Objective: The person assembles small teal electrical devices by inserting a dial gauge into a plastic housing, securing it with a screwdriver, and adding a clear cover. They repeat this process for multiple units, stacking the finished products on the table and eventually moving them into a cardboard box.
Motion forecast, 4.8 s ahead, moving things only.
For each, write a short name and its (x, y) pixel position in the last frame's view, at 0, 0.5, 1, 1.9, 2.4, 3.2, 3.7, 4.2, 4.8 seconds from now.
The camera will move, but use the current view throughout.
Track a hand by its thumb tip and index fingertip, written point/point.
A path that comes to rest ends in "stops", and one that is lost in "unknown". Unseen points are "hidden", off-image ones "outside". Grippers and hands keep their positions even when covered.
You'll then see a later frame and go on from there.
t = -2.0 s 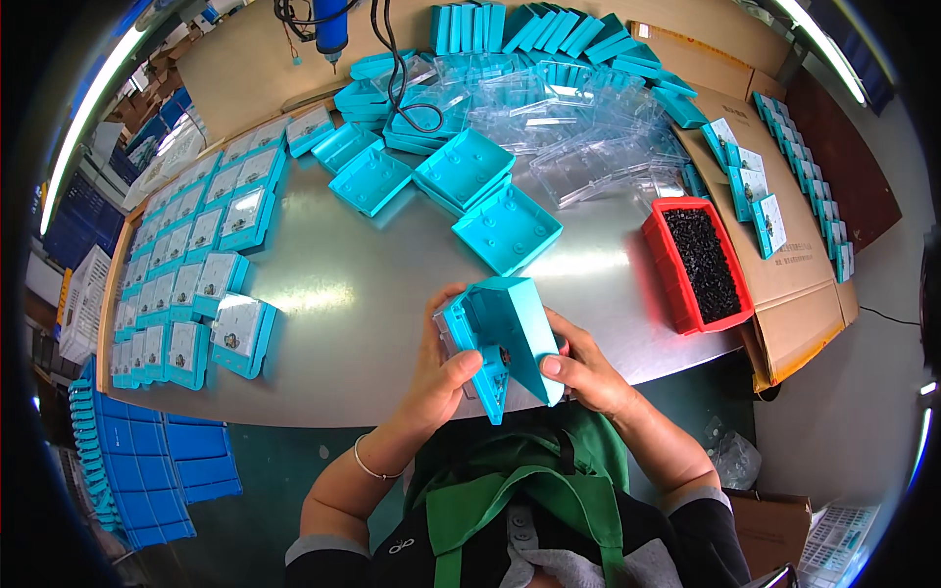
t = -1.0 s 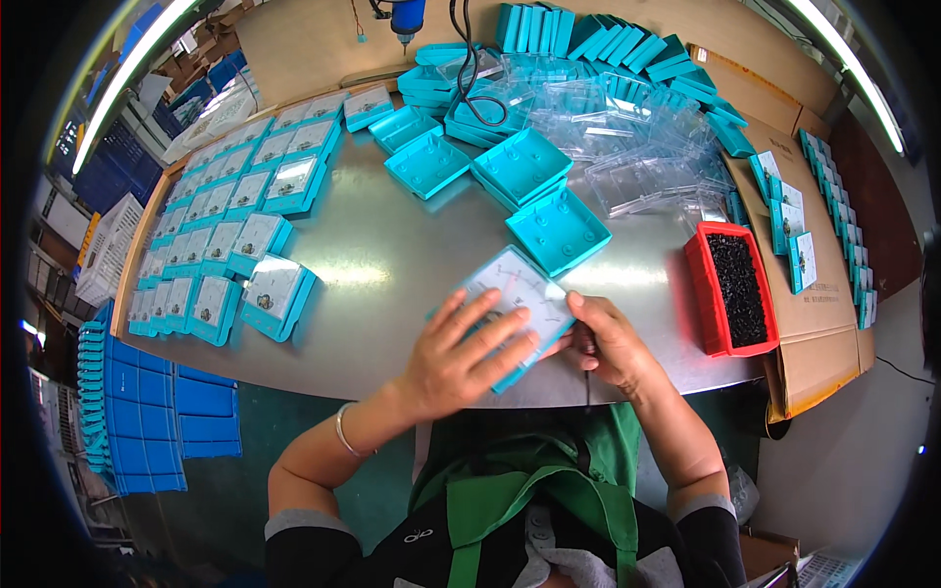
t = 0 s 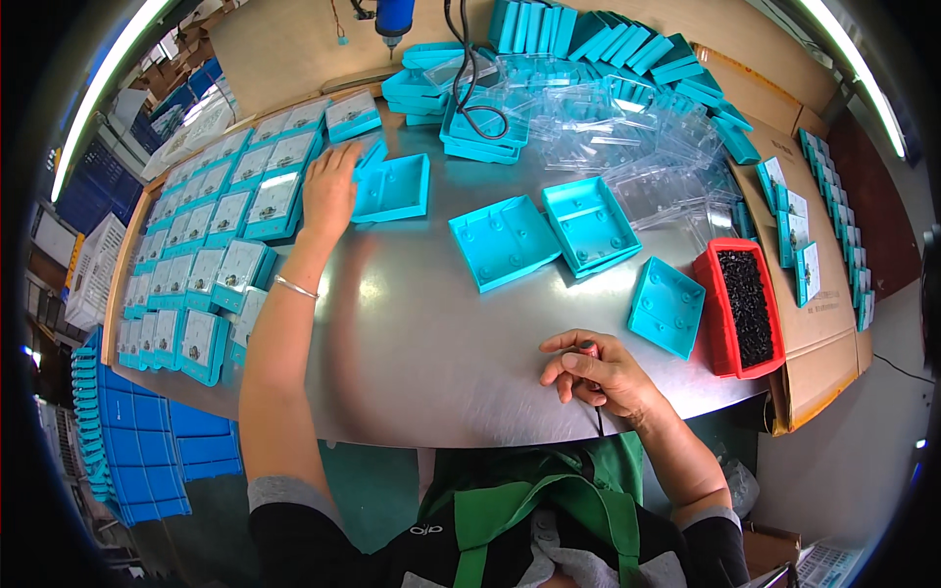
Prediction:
teal plastic housing: (368, 156) (344, 165) stops
red-handled screwdriver: (591, 367) (598, 371) (624, 365) (688, 347) (666, 366) (667, 369) (667, 370) hidden hidden
teal dial meter: (809, 273) (809, 273) (802, 249) (576, 367) (588, 386) (545, 311) (505, 288) (570, 340) (573, 335)
teal plastic housing: (666, 307) (698, 310) stops
teal plastic housing: (504, 243) (511, 243) (549, 295) (538, 264) stops
teal plastic housing: (391, 188) (421, 194) (529, 221) (503, 196) stops
left hand: (351, 180)/(361, 143) (388, 176)/(391, 145) (499, 239)/(487, 200) (565, 380)/(574, 347) (586, 404)/(588, 373) (547, 335)/(545, 309) (509, 310)/(506, 279) (580, 359)/(577, 322) (549, 353)/(567, 326)
right hand: (565, 359)/(546, 349) (573, 364)/(553, 354) (792, 267)/(809, 249) (691, 314)/(675, 316) (680, 339)/(667, 329) (641, 214)/(642, 213) (638, 372)/(625, 348) (744, 313)/(746, 307) (752, 319)/(755, 312)

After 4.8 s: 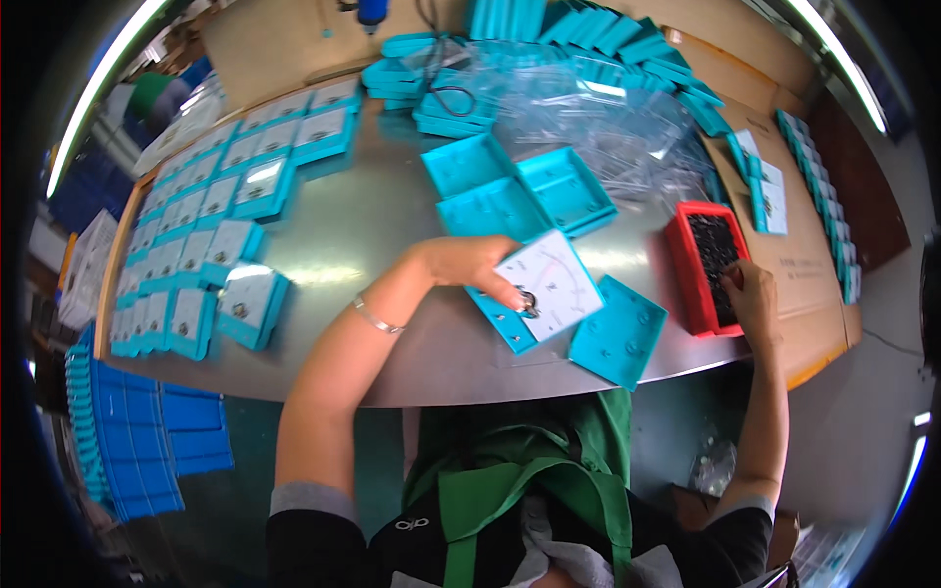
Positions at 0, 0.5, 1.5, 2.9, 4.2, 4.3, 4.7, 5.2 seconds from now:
red-handled screwdriver: hidden (619, 318) (551, 319) (563, 354) (580, 329) (603, 321) (589, 317) (579, 323)
teal dial meter: (538, 291) (493, 337) (440, 320) (509, 272) (505, 269) stops
teal plastic housing: (617, 332) (620, 294) (643, 268) stops
clear plastic cover: hidden hidden (510, 306) (523, 339) stops
left hand: (515, 309)/(535, 287) (481, 350)/(507, 319) (429, 335)/(438, 303) (505, 281)/(514, 264) (496, 276)/(505, 253) (495, 277)/(503, 255) (500, 279)/(506, 257) (503, 277)/(508, 259)
right hand: (726, 281)/(728, 274) (611, 324)/(605, 315) (564, 318)/(562, 314) (551, 364)/(545, 353) (551, 344)/(556, 326) (562, 325)/(560, 310) (574, 294)/(572, 283) (553, 318)/(558, 314)

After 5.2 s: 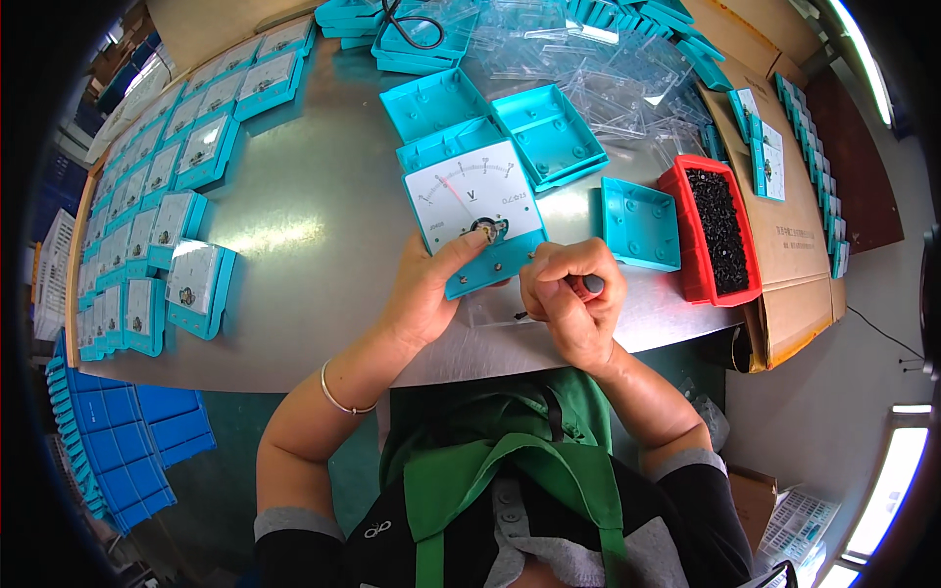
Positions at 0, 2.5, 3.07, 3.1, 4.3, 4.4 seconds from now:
red-handled screwdriver: (573, 291) (582, 315) hidden hidden hidden hidden
teal dial meter: (475, 218) (511, 294) (537, 312) (538, 312) (533, 328) (533, 331)
clear plastic cover: (501, 304) (513, 282) (540, 298) (541, 299) (539, 314) (540, 317)
left hand: (481, 233)/(486, 209) (490, 324)/(506, 283) (502, 342)/(534, 300) (505, 342)/(536, 301) (504, 347)/(532, 313) (505, 350)/(533, 315)
right hand: (542, 284)/(549, 280) (547, 322)/(538, 319) (532, 345)/(530, 314) (533, 347)/(531, 310) (531, 358)/(522, 347) (533, 359)/(524, 348)

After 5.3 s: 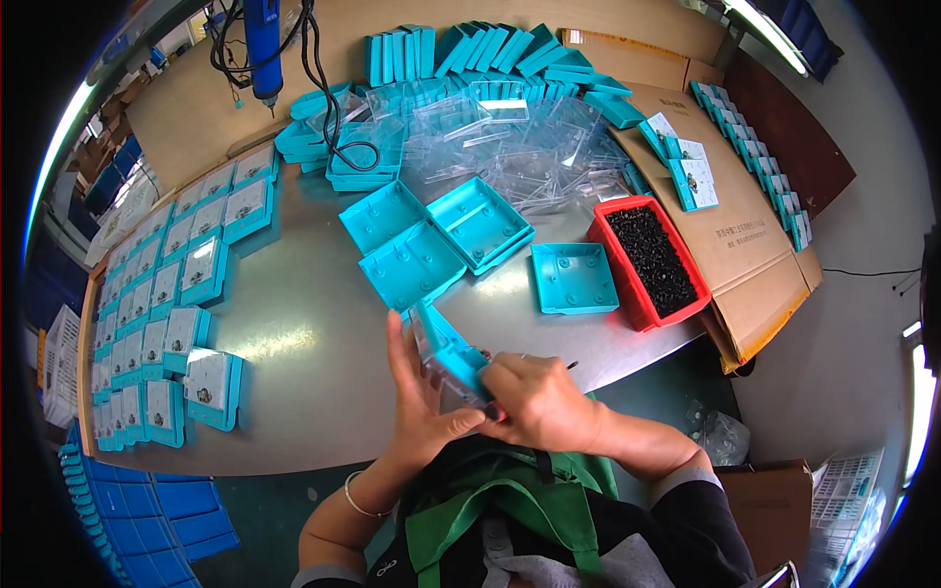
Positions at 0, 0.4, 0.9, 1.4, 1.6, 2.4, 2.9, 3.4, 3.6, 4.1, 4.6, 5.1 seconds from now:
red-handled screwdriver: (522, 394) (560, 335) (556, 353) (549, 366) (545, 372) (528, 402) (480, 344) (506, 353) (518, 358) (547, 368) (524, 340) (547, 364)
teal dial meter: (453, 357) (423, 394) (424, 407) (432, 391) (440, 397) (428, 370) (310, 338) (248, 255) stops
teal dial meter: (694, 184) (694, 184) (694, 184) (694, 184) (694, 184) (694, 184) (694, 184) (700, 183) (695, 180) (479, 331) (463, 370) (489, 387)
teal plastic housing: (573, 278) (555, 287) (514, 331) (488, 364) (481, 374) (448, 351) (336, 333) (257, 278) stops
clear plastic cover: (434, 363) (371, 374) (387, 390) (406, 382) (414, 385) (420, 380) (304, 330) (247, 251) stops
left hand: (475, 406)/(396, 314) (391, 391)/(396, 325) (408, 416)/(413, 331) (443, 400)/(417, 328) (454, 401)/(425, 329) (485, 416)/(417, 334) (356, 367)/(340, 317) (311, 291)/(289, 248) (387, 357)/(373, 312) (454, 335)/(479, 326) (465, 384)/(470, 362) (474, 393)/(481, 386)
right hand: (475, 409)/(492, 391) (557, 324)/(559, 313) (536, 366)/(537, 320) (509, 376)/(481, 333) (504, 393)/(479, 339) (487, 422)/(475, 337) (451, 360)/(449, 329) (677, 204)/(689, 201) (687, 202)/(694, 200) (535, 365)/(531, 345) (529, 317)/(528, 312) (564, 309)/(552, 313)

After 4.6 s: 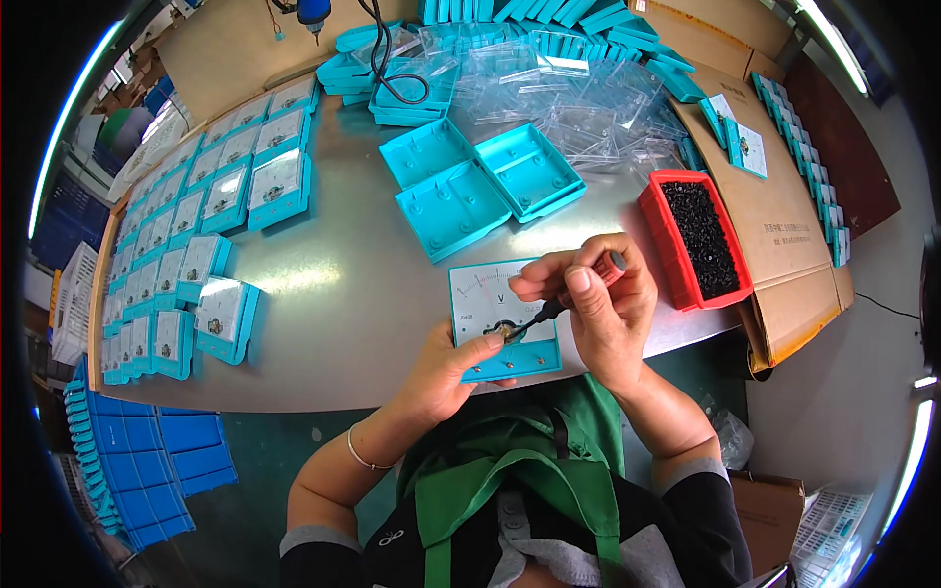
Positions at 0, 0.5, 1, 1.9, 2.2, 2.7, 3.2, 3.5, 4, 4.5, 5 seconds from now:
red-handled screwdriver: (573, 294) (591, 326) hidden hidden hidden hidden (558, 326) (562, 327) (539, 289) (551, 304) (566, 285)
teal dial meter: (501, 319) (528, 341) (510, 347) (424, 275) (465, 284) (478, 297) (460, 303) (451, 300) (448, 298) stops
clear plastic cover: hidden hidden hidden (551, 243) (542, 298) (542, 298) (542, 298) (542, 298) (524, 267) (533, 273) (535, 281)
left hand: (497, 336)/(504, 313) (505, 347)/(512, 340) (492, 377)/(497, 344) (421, 294)/(421, 268) (456, 304)/(456, 277) (470, 316)/(472, 292) (456, 326)/(457, 295) (454, 326)/(457, 295) (451, 331)/(456, 300) (451, 331)/(455, 299) (444, 323)/(451, 293)
right hand: (584, 269)/(581, 265) (617, 269)/(603, 271) (597, 190)/(602, 151) (588, 276)/(595, 259) (644, 281)/(650, 266) (702, 245)/(704, 241) (559, 328)/(551, 326) (555, 333)/(548, 329) (547, 304)/(543, 299) (552, 307)/(553, 307) (537, 288)/(521, 267)

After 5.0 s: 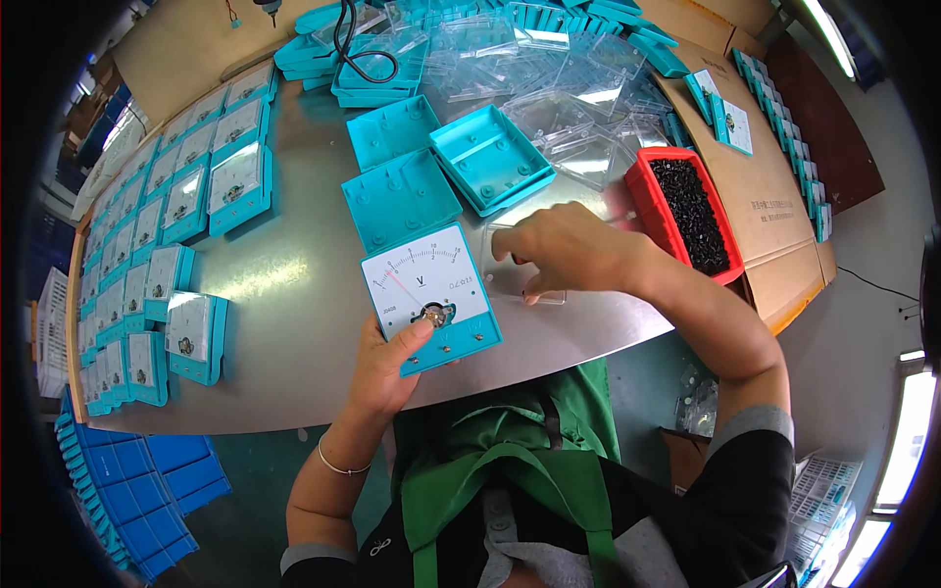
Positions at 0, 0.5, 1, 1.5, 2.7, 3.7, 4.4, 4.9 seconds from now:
red-handled screwdriver: (557, 273) (579, 247) (583, 261) (587, 249) (552, 321) (582, 296) (628, 301) hidden
teal dial meter: (431, 298) (464, 273) (465, 274) (431, 301) (481, 322) (493, 311) (472, 306) (510, 321)
clear plastic cover: (522, 269) (527, 264) (527, 264) (527, 264) (480, 306) (489, 296) (469, 289) (509, 304)
left hand: (428, 322)/(432, 287) (446, 283)/(460, 269) (447, 284)/(459, 271) (441, 327)/(435, 293) (470, 348)/(478, 318) (499, 327)/(485, 283) (472, 332)/(459, 281) (480, 358)/(488, 288)
right hand: (524, 276)/(506, 254) (565, 214)/(553, 202) (553, 240)/(558, 234) (557, 234)/(551, 211) (531, 357)/(497, 304) (539, 281)/(551, 263) (609, 265)/(609, 249) (514, 363)/(502, 343)

